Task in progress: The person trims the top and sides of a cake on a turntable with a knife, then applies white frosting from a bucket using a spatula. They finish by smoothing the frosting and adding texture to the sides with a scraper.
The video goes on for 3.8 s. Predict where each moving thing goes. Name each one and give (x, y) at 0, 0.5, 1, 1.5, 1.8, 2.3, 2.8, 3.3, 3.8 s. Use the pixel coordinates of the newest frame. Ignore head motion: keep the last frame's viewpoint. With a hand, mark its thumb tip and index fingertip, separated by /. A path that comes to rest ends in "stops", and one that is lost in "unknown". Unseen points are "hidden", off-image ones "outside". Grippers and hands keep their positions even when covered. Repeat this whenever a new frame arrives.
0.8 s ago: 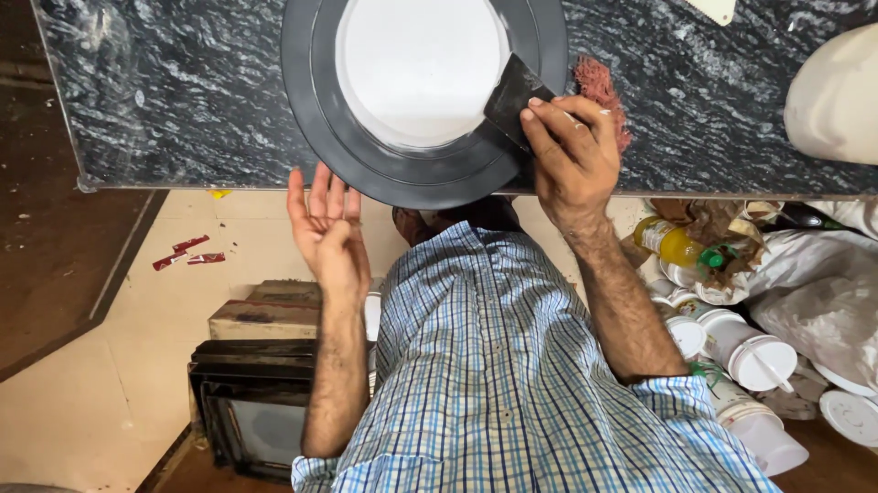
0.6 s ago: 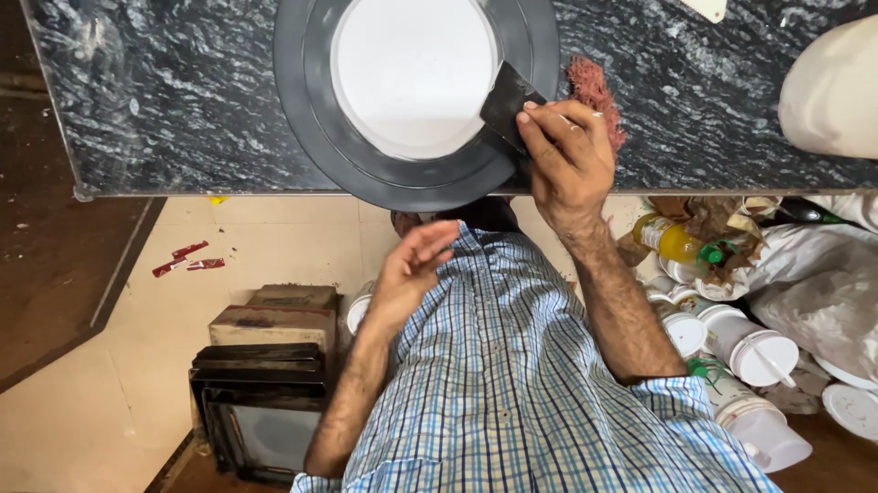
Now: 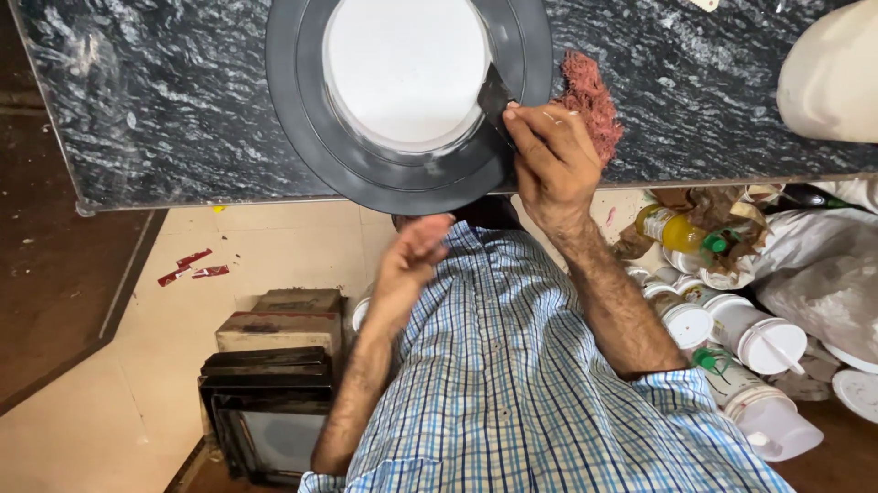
dark gray cake turntable: (409, 75) (408, 74) (420, 66) (373, 66) (390, 80) (369, 77) (355, 85) (379, 80) (379, 80)
white frosted cake: (406, 66) (411, 70) (420, 58) (374, 70) (376, 85) stops
black rectangular scraper: (497, 101) (500, 112) (509, 125) (757, 134) outside (804, 148) (753, 132) (705, 117) (705, 117)
cream triangular serrated scraper: (705, 4) (705, 4) (705, 4) (705, 4) (705, 4) (705, 4) outside (690, 24) (663, 144)
reddish cleaning rag: (589, 104) (589, 104) (589, 104) (589, 104) (589, 104) (589, 104) (589, 104) (589, 104) (609, 151)
left hand: (429, 272)/(432, 228) (424, 269)/(421, 209) (445, 273)/(448, 211) (349, 206)/(334, 187) (357, 208)/(345, 181) (347, 211)/(328, 179) (355, 220)/(341, 202) (550, 220)/(538, 185) (594, 157)/(574, 116)
right hand: (522, 143)/(511, 112) (523, 144)/(516, 116) (531, 147)/(523, 123) (738, 160)/(795, 135) outside (778, 169)/(807, 135) (633, 26)/(690, 1) (677, 67)/(670, 63) (656, 170)/(646, 188)

